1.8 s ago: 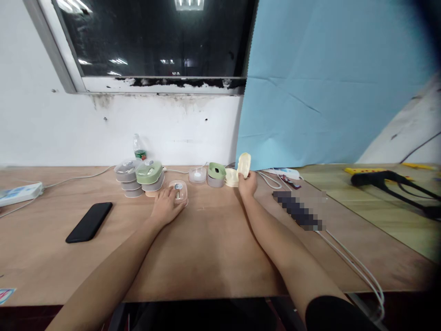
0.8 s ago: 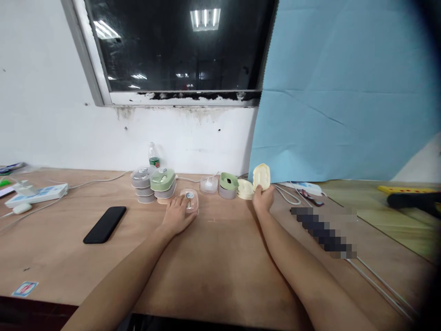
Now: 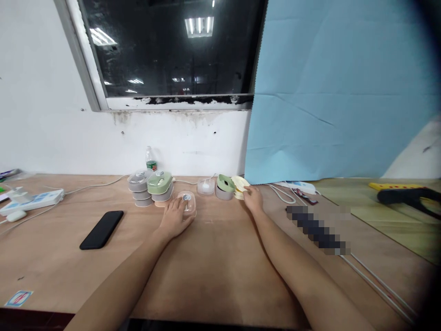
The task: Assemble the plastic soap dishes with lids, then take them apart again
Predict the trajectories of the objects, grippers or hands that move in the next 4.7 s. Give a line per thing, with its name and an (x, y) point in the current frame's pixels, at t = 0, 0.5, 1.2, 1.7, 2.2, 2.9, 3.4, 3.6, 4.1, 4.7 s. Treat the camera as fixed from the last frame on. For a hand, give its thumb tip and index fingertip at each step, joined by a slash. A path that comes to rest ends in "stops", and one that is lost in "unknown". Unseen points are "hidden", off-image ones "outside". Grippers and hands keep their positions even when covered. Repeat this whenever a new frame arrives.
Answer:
clear plastic lid: (187, 200) (187, 200) (187, 200) (187, 200) (187, 200) (186, 201) (188, 190) (195, 190) (201, 175) (205, 183)
left hand: (192, 216)/(188, 201) (192, 217)/(188, 201) (192, 217)/(188, 201) (192, 217)/(189, 201) (192, 216)/(189, 201) (191, 214)/(186, 199) (192, 207)/(184, 190) (195, 212)/(189, 191) (195, 216)/(190, 199) (193, 215)/(192, 209)
right hand: (246, 192)/(243, 188) (245, 190)/(244, 188) (230, 190)/(230, 186) (232, 192)/(225, 188) (232, 191)/(224, 187) (228, 190)/(224, 186) (195, 211)/(192, 205) (189, 215)/(184, 201) (205, 188)/(202, 187) (211, 189)/(208, 189)

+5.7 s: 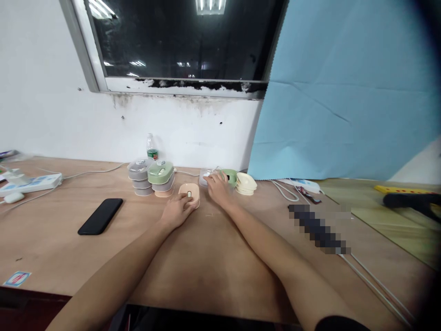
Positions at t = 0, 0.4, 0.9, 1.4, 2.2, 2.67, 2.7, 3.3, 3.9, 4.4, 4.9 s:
peach soap dish base: (189, 195) (191, 186) (185, 179) (198, 190) (197, 190) (195, 186) (195, 186) (228, 163) (228, 174) stops
cream soap dish tray: hidden hidden (200, 182) (258, 167) (248, 178) stops
green soap dish base: (161, 173) (161, 173) (161, 173) (161, 173) (161, 173) (161, 173) (161, 173) (161, 173) (162, 175) (165, 177) (201, 205)
clear plastic lid: (161, 168) (161, 168) (161, 168) (161, 168) (161, 168) (161, 168) (161, 168) (161, 168) (162, 170) (165, 172) (202, 199)
left hand: (194, 205)/(194, 198) (193, 200)/(193, 189) (187, 193)/(187, 184) (197, 207)/(201, 195) (196, 206)/(199, 195) (194, 203)/(197, 191) (194, 203)/(197, 191) (180, 191)/(178, 179) (167, 184)/(163, 174) (172, 187)/(165, 176) (201, 219)/(203, 201)
right hand: (210, 184)/(203, 179) (195, 204)/(196, 201) (207, 192)/(205, 193) (266, 171)/(264, 173) (258, 181)/(260, 184) (214, 197)/(214, 191) (210, 201)/(209, 194) (230, 182)/(224, 174) (230, 185)/(225, 176) (229, 186)/(226, 176) (215, 196)/(209, 191)

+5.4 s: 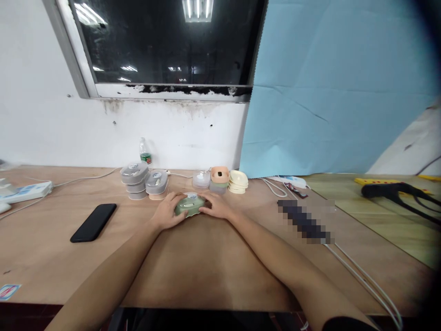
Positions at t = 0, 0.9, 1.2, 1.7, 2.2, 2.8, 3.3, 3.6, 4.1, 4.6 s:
green soap dish base: (189, 206) (187, 213) (188, 210) (188, 211) (189, 211) (189, 202) (189, 202) (178, 192) (191, 205) (191, 206)
clear plastic lid: (190, 200) (197, 177) (200, 177) stops
cream soap dish tray: hidden hidden hidden hidden hidden hidden hidden (201, 185) (245, 171) (239, 175)
left hand: (186, 212)/(188, 196) (185, 204)/(181, 187) (187, 205)/(187, 197) (187, 206)/(188, 200) (190, 221)/(189, 200) (189, 205)/(185, 193) (187, 204)/(186, 196) (176, 194)/(176, 189) (192, 217)/(192, 203) (192, 218)/(192, 203)
right hand: (199, 210)/(196, 195) (209, 181)/(199, 188) (208, 181)/(199, 187) (198, 183)/(198, 186) (197, 201)/(195, 198) (202, 198)/(200, 195) (204, 197)/(201, 196) (217, 187)/(218, 188) (251, 180)/(251, 181) (247, 180)/(248, 180)

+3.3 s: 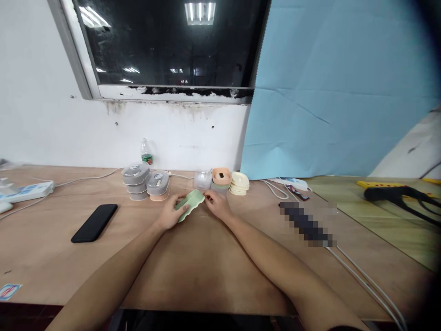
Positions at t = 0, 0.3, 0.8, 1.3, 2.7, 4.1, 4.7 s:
green soap dish base: (190, 203) (179, 193) (192, 207) (192, 208) (193, 208) (185, 188) (191, 184)
cream soap dish tray: hidden (203, 186) (247, 173) (241, 177) stops
left hand: (189, 205)/(187, 197) (178, 195)/(177, 190) (193, 218)/(193, 204) (193, 219)/(193, 205) (194, 220)/(194, 206) (179, 199)/(172, 183) (183, 205)/(174, 184)
right hand: (205, 198)/(202, 198) (219, 188)/(219, 190) (252, 182)/(252, 183) (248, 182)/(249, 182) (240, 183)/(241, 178) (193, 205)/(196, 187) (197, 202)/(203, 181)

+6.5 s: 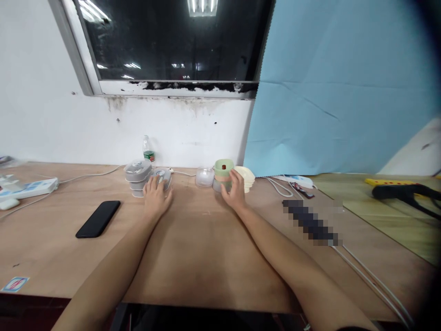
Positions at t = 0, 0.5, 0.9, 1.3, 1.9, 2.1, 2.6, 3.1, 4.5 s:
grey soap dish base: (161, 180) (163, 181) (183, 193) (195, 205) (189, 209) stops
clear plastic lid: (161, 176) (163, 177) (183, 189) (195, 200) (188, 197) (198, 173) (205, 172) stops
left hand: (173, 190)/(168, 180) (169, 190)/(164, 178) (185, 203)/(184, 189) (196, 214)/(195, 193) (176, 192)/(177, 183) (180, 193)/(172, 178) (194, 207)/(191, 197) (196, 220)/(193, 202) (194, 216)/(194, 201)
right hand: (222, 185)/(229, 170) (212, 192)/(211, 180) (211, 193)/(208, 182) (205, 197)/(201, 189) (198, 194)/(198, 194) (199, 182)/(200, 188) (201, 180)/(200, 185) (200, 184)/(203, 176) (202, 188)/(208, 175)

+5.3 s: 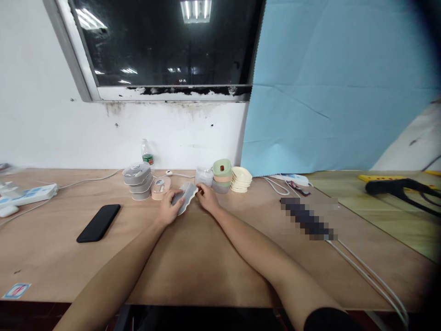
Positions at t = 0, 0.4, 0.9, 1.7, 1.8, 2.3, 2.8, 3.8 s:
grey soap dish base: (184, 199) (174, 188) (184, 194) (189, 199) (189, 200) (189, 200) (185, 195) (187, 193)
cream soap dish tray: (189, 198) (194, 186) (250, 144) (241, 172) stops
left hand: (183, 198)/(182, 193) (171, 191)/(173, 188) (188, 204)/(186, 194) (192, 210)/(191, 197) (192, 210)/(192, 198) (192, 210)/(192, 198) (187, 203)/(186, 190) (188, 203)/(183, 186)
right hand: (197, 192)/(194, 188) (206, 186)/(206, 189) (252, 153)/(261, 149) (244, 179)/(243, 174) (243, 178)/(247, 172) (237, 180)/(245, 173) (226, 185)/(235, 171) (192, 213)/(195, 187)

